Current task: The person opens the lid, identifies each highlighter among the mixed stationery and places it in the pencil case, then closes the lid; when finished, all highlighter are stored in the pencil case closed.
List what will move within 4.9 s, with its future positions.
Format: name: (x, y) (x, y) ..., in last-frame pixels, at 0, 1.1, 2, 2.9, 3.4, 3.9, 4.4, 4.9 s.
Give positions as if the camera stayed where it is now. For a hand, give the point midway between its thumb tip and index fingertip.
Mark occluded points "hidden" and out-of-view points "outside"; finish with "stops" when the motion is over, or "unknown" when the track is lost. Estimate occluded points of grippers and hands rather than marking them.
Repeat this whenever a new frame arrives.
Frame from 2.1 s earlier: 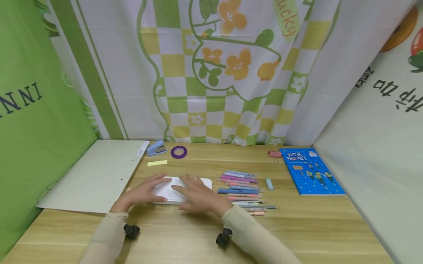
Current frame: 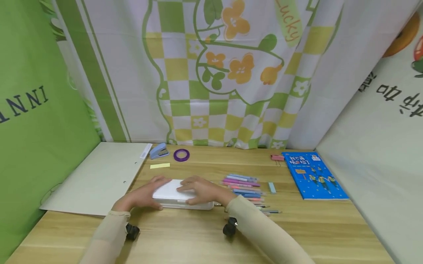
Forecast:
light blue highlighter: (244, 177) hidden hidden (240, 177) (239, 173) (202, 182) (185, 191) (186, 193)
left hand: (169, 192) (163, 185) stops
right hand: (186, 194) (214, 158) (238, 162) (250, 174) (247, 171) (213, 179) (195, 187) (197, 189)

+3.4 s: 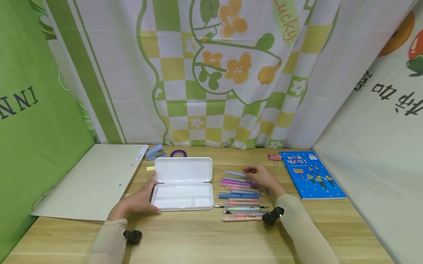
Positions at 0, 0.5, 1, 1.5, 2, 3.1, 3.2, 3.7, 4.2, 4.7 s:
light blue highlighter: (237, 174) (200, 184) (182, 193) stops
pale gray-blue highlighter: (239, 180) (239, 180) (239, 180) (239, 180) hidden (237, 179) (237, 179) (230, 175) (192, 183) (183, 192)
right hand: (245, 171) (211, 180) (193, 189) (194, 191) (219, 181) (245, 176) (245, 176) (240, 173) (207, 182) (195, 188)

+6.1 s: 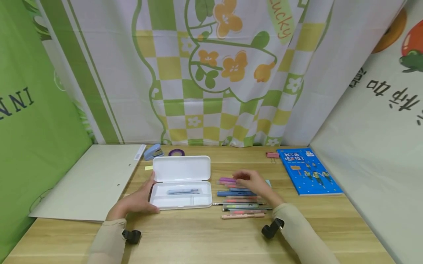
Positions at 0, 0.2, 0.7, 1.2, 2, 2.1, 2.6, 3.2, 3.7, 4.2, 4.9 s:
pink highlighter: (233, 183) (233, 183) (233, 183) (233, 183) (197, 183) (191, 184) (186, 187) stops
coral highlighter: (238, 186) (238, 186) (238, 186) (238, 186) (238, 186) (238, 186) (238, 186) (238, 186) (238, 186) (239, 187) (230, 180)
right hand: (237, 178) (244, 179) (245, 182) (244, 181) (211, 180) (206, 181) (199, 183) (204, 178) (240, 178) (249, 184) (236, 178)

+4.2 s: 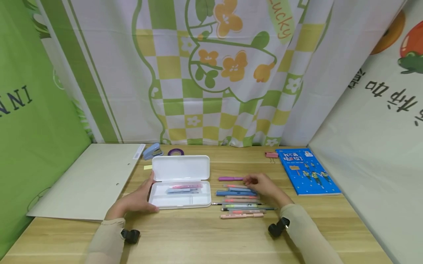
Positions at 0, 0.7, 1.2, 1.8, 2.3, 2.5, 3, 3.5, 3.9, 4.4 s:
coral highlighter: (238, 186) (229, 179) (187, 184) stops
blue highlighter: (243, 190) (243, 190) (243, 190) (243, 190) (243, 190) (243, 190) (243, 190) (243, 190) (241, 190) (212, 185)
right hand: (248, 183) (235, 177) (200, 179) (195, 184) (197, 183) (198, 182) (229, 175) (248, 184) (247, 185) (220, 182)

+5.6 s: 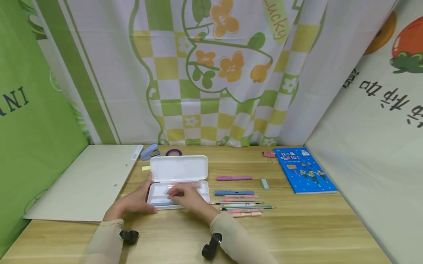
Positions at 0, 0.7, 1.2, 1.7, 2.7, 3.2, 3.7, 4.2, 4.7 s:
peach highlighter: (239, 197) (239, 197) (239, 196) (237, 191) (166, 196) (169, 201) stops
right hand: (174, 195) (226, 186) (243, 193) (241, 187) (170, 192) (172, 192) (188, 186) (235, 190) (243, 197)

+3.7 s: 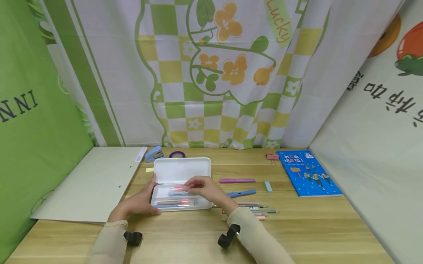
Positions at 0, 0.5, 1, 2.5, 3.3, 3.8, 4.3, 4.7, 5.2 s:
orange-pink highlighter: (240, 203) (240, 203) (239, 203) (173, 199) (176, 199) stops
light green highlighter: (242, 208) (242, 208) (242, 208) (242, 208) (242, 208) (242, 208) (241, 209) (239, 208) (221, 189)
right hand: (191, 188) (238, 192) (246, 199) (181, 194) (190, 187) (229, 189) (246, 204) (245, 204) (228, 187)

